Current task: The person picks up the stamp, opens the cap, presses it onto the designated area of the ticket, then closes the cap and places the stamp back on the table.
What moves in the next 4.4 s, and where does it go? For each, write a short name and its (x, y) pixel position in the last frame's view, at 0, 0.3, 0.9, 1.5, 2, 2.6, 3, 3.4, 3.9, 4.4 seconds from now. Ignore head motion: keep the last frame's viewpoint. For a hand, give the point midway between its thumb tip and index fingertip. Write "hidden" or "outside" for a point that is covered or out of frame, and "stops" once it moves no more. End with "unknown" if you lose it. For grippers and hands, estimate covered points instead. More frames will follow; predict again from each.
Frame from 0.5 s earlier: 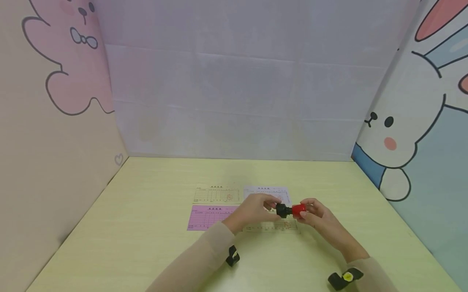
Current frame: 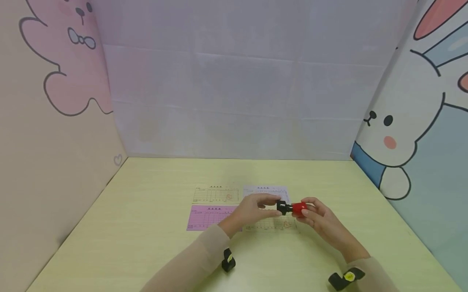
red and black stamp with cap: (291, 208) (290, 209) (288, 207) (288, 205) (288, 205) (297, 203) (303, 200) (306, 201) stops
left hand: (280, 206) (279, 206) (277, 205) (277, 204) (277, 204) (271, 205) (266, 205) (260, 202) (248, 201) (232, 199)
right hand: (300, 206) (299, 206) (296, 205) (297, 203) (296, 201) (301, 195) (303, 193) (305, 193) stops

